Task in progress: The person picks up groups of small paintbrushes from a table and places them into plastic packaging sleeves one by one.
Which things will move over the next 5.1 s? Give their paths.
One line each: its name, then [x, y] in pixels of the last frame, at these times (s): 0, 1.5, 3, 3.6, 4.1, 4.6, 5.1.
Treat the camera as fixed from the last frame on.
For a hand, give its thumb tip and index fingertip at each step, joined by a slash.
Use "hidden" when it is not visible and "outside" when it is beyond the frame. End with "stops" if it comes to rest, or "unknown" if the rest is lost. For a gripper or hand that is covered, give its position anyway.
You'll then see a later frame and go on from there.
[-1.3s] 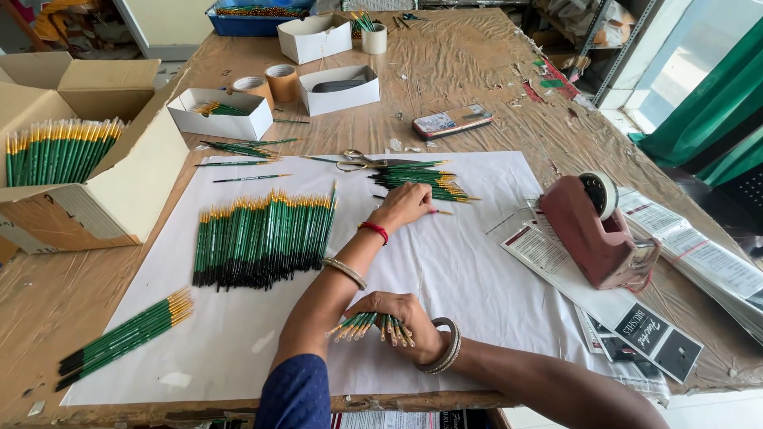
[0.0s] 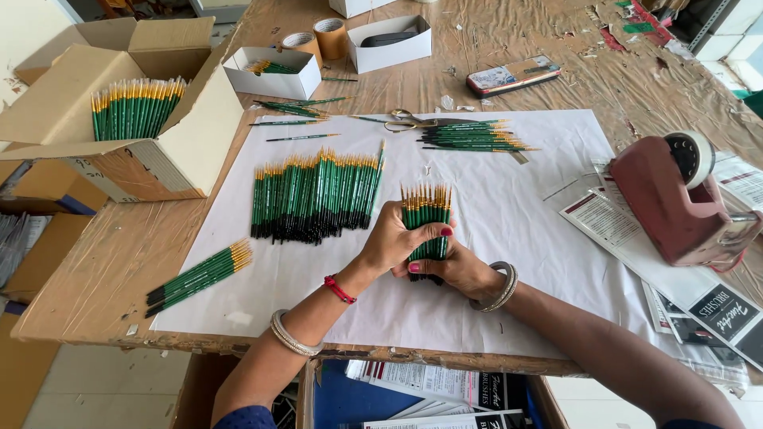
left hand: [446, 230]/[446, 225] [404, 195]/[411, 194] [419, 202]/[422, 203] [384, 184]/[400, 197] [406, 195]/[423, 208] [417, 204]/[425, 206] [424, 207]/[428, 207]
right hand: [411, 269]/[403, 263] [421, 253]/[408, 240] [416, 255]/[402, 239] [415, 255]/[399, 239] stops

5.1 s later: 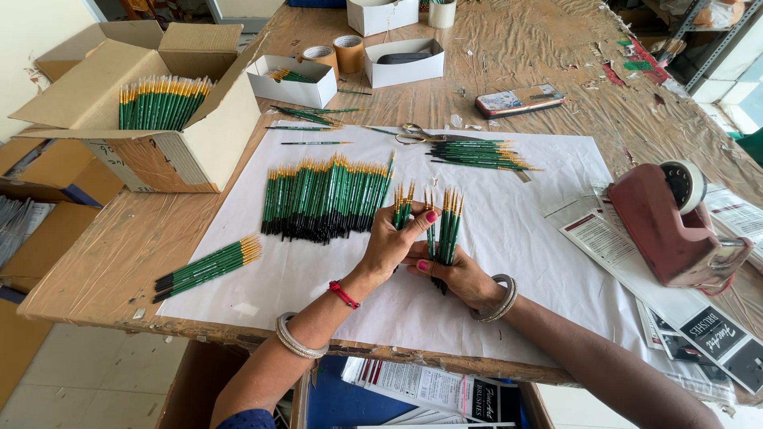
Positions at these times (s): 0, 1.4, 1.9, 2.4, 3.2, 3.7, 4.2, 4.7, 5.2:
bunch of green paintbrushes: [432, 234] [413, 226] [360, 218] [248, 266] [249, 257] [248, 277] stops
bunch of green paintbrushes: hidden hidden hidden hidden [398, 186] [485, 277] [470, 280] [463, 273] [463, 281]
left hand: [434, 215]/[437, 215] [438, 215]/[439, 214] [385, 208]/[376, 224] [286, 274]/[255, 259] [283, 267]/[261, 246] [351, 273]/[357, 254] [493, 319]/[498, 303] [487, 312]/[500, 298] [488, 322]/[505, 302]
right hand: [419, 266]/[405, 250] [429, 266]/[412, 250] [427, 239]/[416, 240] [410, 214]/[413, 223] [386, 171]/[392, 179] [466, 296]/[452, 303] [452, 311]/[452, 289] [450, 315]/[444, 303] [447, 320]/[443, 308]

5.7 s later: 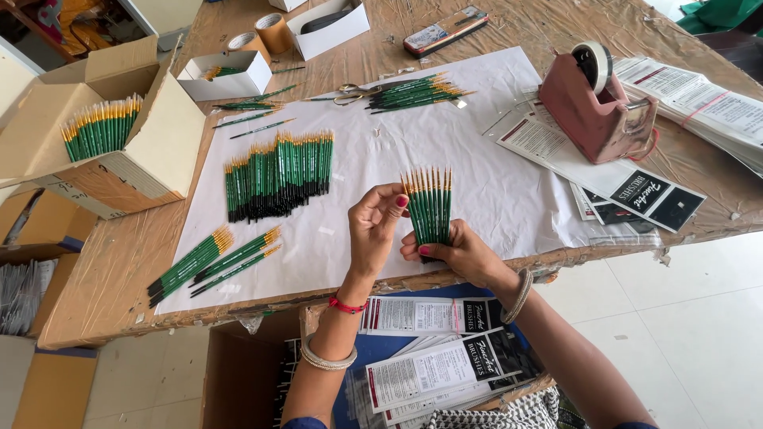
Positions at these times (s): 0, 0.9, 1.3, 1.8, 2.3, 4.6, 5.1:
bunch of green paintbrushes: [429, 212] [438, 211] [417, 212] [392, 210] [417, 213] [285, 258] [285, 258]
bunch of green paintbrushes: hidden hidden hidden hidden hidden [432, 189] [448, 202]
left hand: [403, 198]/[408, 189] [389, 184]/[401, 187] [402, 188]/[410, 191] [406, 192]/[417, 203] [431, 205]/[437, 209] unknown
right hand: [419, 250]/[405, 244] [422, 246]/[405, 233] [420, 247]/[404, 237] [421, 250]/[409, 241] [426, 263]/[418, 254] [412, 196]/[407, 182] [429, 216]/[423, 219]

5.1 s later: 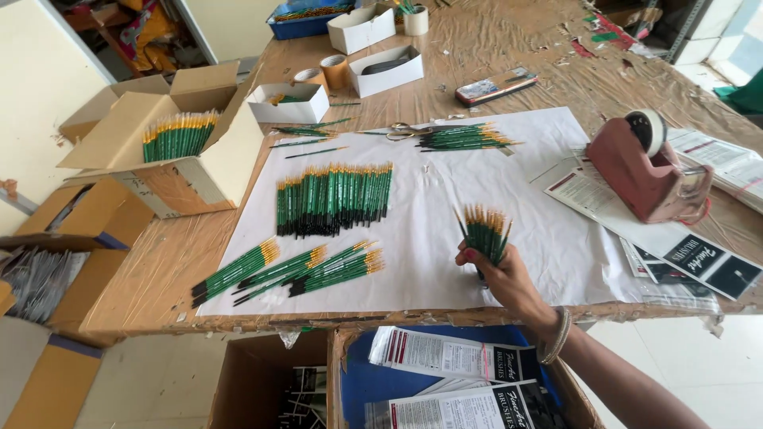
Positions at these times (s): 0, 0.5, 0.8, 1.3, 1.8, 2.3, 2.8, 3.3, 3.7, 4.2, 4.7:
bunch of green paintbrushes: [485, 241] [484, 237] [479, 244] [479, 246] [474, 249] [459, 251] [466, 250] [473, 250] [472, 249] [461, 252] [438, 244]
right hand: [467, 252]/[461, 254] [464, 256]/[456, 256] [457, 267]/[449, 256] [456, 274]/[451, 266] [457, 280]/[451, 273] [451, 290]/[446, 278] [450, 288]/[445, 284] [451, 284]/[443, 275] [450, 286]/[439, 274] [451, 286]/[441, 268] [453, 285]/[443, 269]

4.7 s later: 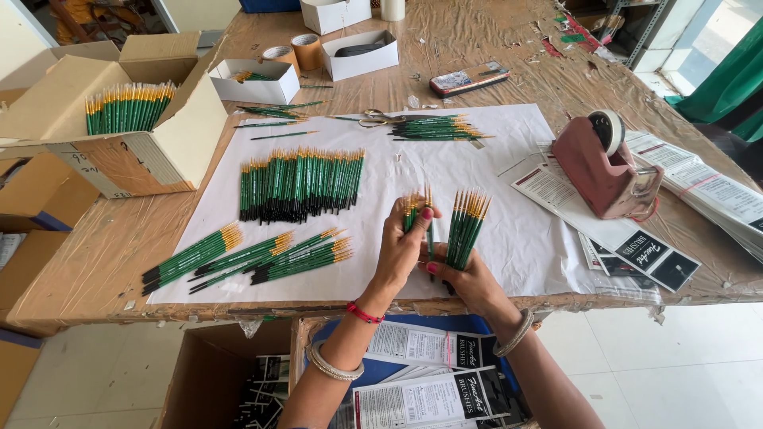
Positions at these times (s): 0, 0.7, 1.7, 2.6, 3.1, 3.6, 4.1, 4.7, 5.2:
bunch of green paintbrushes: [417, 226] [412, 225] [391, 252] [358, 263] [352, 273] stops
bunch of green paintbrushes: [464, 236] [464, 236] [481, 221] [444, 233] [437, 237] [429, 238] stops
left hand: [431, 208]/[434, 213] [443, 218]/[447, 217] [416, 250]/[402, 257] [392, 245]/[384, 233] [459, 258]/[456, 253] [447, 259]/[456, 251] [445, 260]/[453, 244] [417, 225]/[420, 217] [424, 236]/[423, 232]
right hand: [428, 267]/[420, 252] [431, 264]/[420, 248] [457, 236]/[441, 242] [433, 262]/[423, 259] [428, 278]/[427, 276] [422, 275]/[419, 264] [423, 278]/[416, 275] stops

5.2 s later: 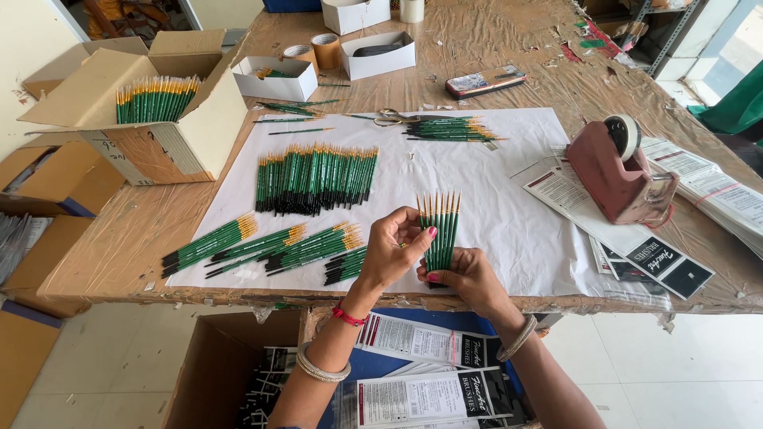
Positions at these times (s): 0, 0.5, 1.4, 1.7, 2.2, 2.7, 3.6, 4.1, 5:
bunch of green paintbrushes: [439, 238] [438, 253] [462, 228] [401, 167] [375, 155] [415, 136] [464, 230] [457, 234] [456, 233]
single green paintbrush: hidden [398, 155] [431, 136] stops
left hand: [433, 232]/[431, 228] [398, 151]/[402, 143] [424, 249]/[428, 246] [346, 280]/[350, 275] [324, 255]/[329, 249] [321, 254]/[324, 248] [465, 251]/[468, 249] [475, 259]/[472, 252] [465, 256]/[462, 252]
right hand: [431, 273]/[423, 268] [435, 279]/[422, 276] [450, 260]/[440, 252] [401, 182]/[408, 202] [366, 167]/[384, 159] [409, 145]/[413, 154] [449, 264]/[443, 258] [444, 273]/[437, 260] [440, 270]/[436, 260]

